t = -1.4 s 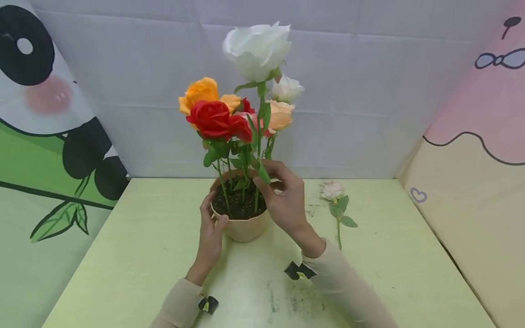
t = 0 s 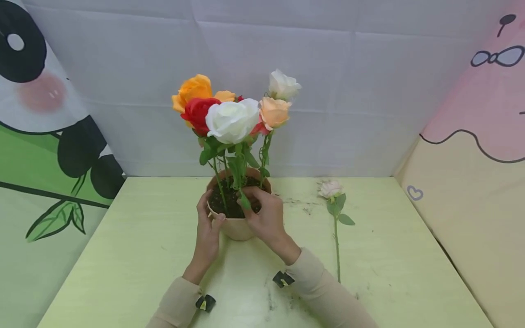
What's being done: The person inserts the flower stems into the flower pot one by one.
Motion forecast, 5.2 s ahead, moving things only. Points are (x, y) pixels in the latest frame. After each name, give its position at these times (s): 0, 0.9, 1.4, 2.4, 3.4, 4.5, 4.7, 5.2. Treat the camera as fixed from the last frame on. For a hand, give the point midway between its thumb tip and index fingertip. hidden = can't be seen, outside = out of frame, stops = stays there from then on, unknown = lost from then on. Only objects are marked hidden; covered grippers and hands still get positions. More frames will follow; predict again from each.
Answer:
pale pink rose: (335, 212) (335, 212) (335, 212) (335, 212) (334, 211) (336, 173) (334, 163) (317, 132)
right hand: (232, 197) (233, 200) (271, 198) (333, 224) (327, 243) (325, 220) (318, 215) (292, 195)

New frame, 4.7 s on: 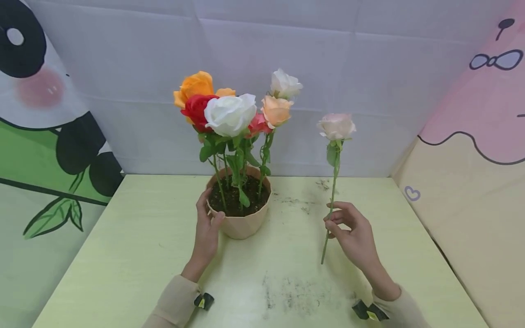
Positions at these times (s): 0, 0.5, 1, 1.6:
pale pink rose: (336, 162) (319, 131) (292, 107) (269, 126)
right hand: (318, 214) (292, 194) (266, 167) (252, 175)

